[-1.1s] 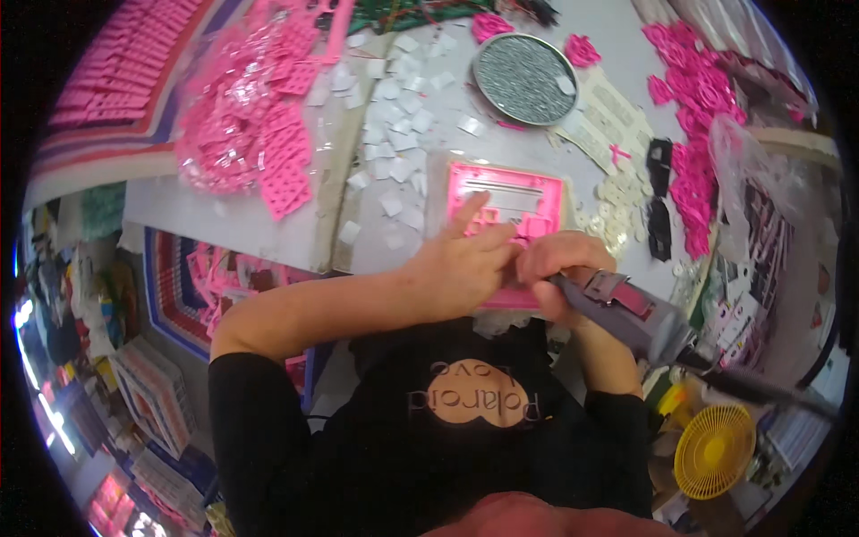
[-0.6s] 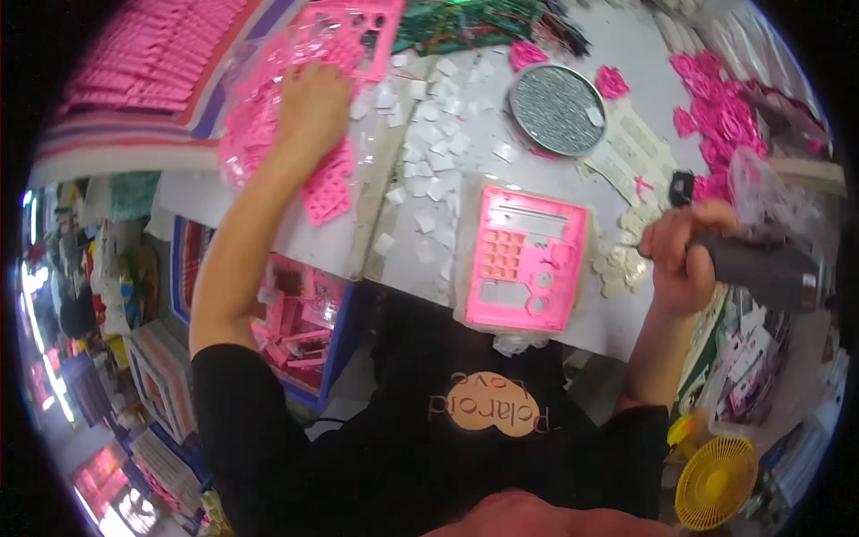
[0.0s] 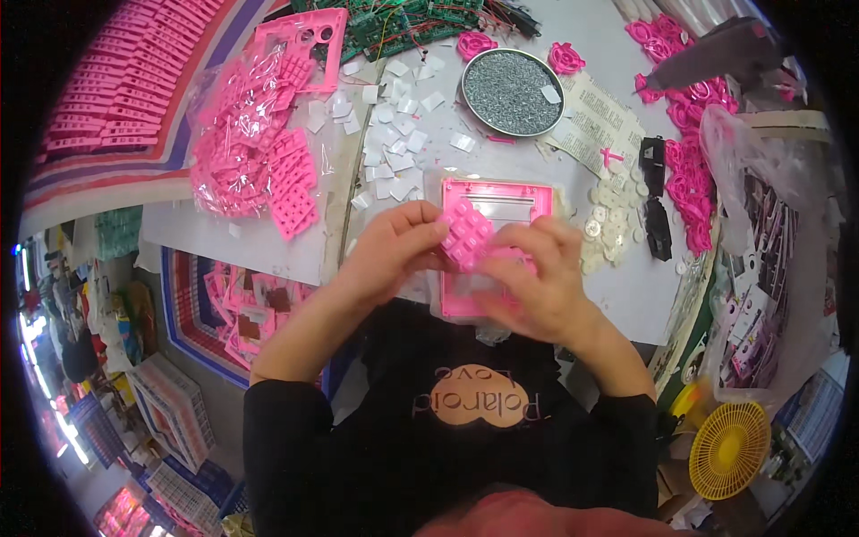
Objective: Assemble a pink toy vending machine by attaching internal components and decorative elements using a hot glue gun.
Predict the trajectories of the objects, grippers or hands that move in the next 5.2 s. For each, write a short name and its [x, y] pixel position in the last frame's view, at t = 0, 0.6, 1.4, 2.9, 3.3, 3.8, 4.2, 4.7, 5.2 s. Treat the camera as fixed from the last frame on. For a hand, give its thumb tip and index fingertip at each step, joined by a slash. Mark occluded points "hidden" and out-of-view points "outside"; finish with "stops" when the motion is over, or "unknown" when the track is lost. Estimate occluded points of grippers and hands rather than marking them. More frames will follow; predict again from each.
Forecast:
pink keypad button panel: [466, 234] [475, 251] hidden [467, 249] stops
brown circuit board with wires: hidden hidden hidden [444, 212] [423, 199] [421, 215] [444, 227] [473, 360] [496, 267]
left hand: [441, 226]/[453, 225] [443, 292]/[454, 276] [397, 25]/[380, 24] [441, 232]/[457, 212] [420, 219]/[435, 203] [427, 236]/[445, 201] [443, 249]/[468, 214] [462, 369]/[465, 355] [452, 342]/[463, 293]
right hand: [490, 282]/[486, 262] [477, 248]/[477, 224] [458, 329]/[459, 246] [490, 169]/[484, 146] [535, 172]/[532, 162] [492, 174]/[475, 176] [497, 236]/[495, 196] [607, 362]/[618, 347] [504, 274]/[486, 239]

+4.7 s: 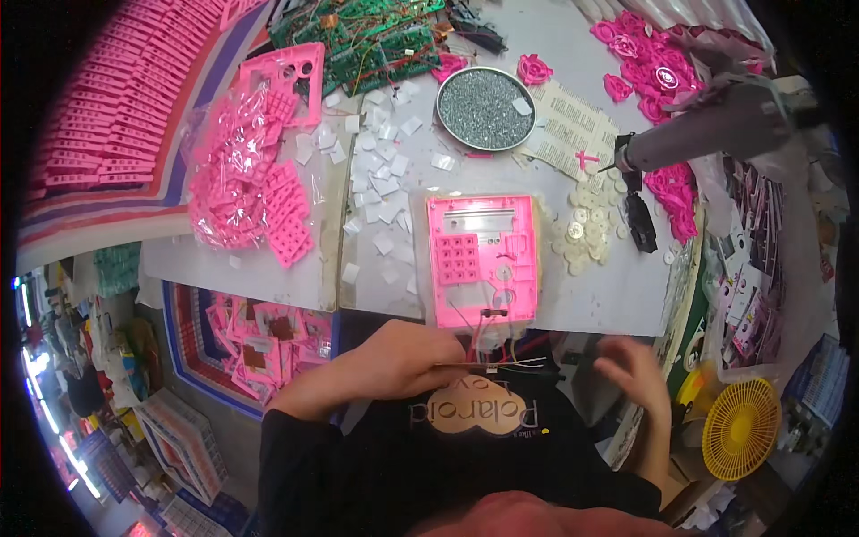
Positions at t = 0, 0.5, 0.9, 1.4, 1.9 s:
brown circuit board with wires: [470, 365] [482, 275] [463, 259] [460, 262] [463, 253]
left hand: [460, 375]/[461, 361] [448, 350]/[454, 303] [426, 354]/[428, 307] [429, 306]/[425, 299] [449, 323]/[456, 284]
right hand: [604, 356]/[614, 340] [490, 280]/[470, 249] [468, 254]/[459, 224] [468, 254]/[458, 227] [480, 303]/[470, 263]

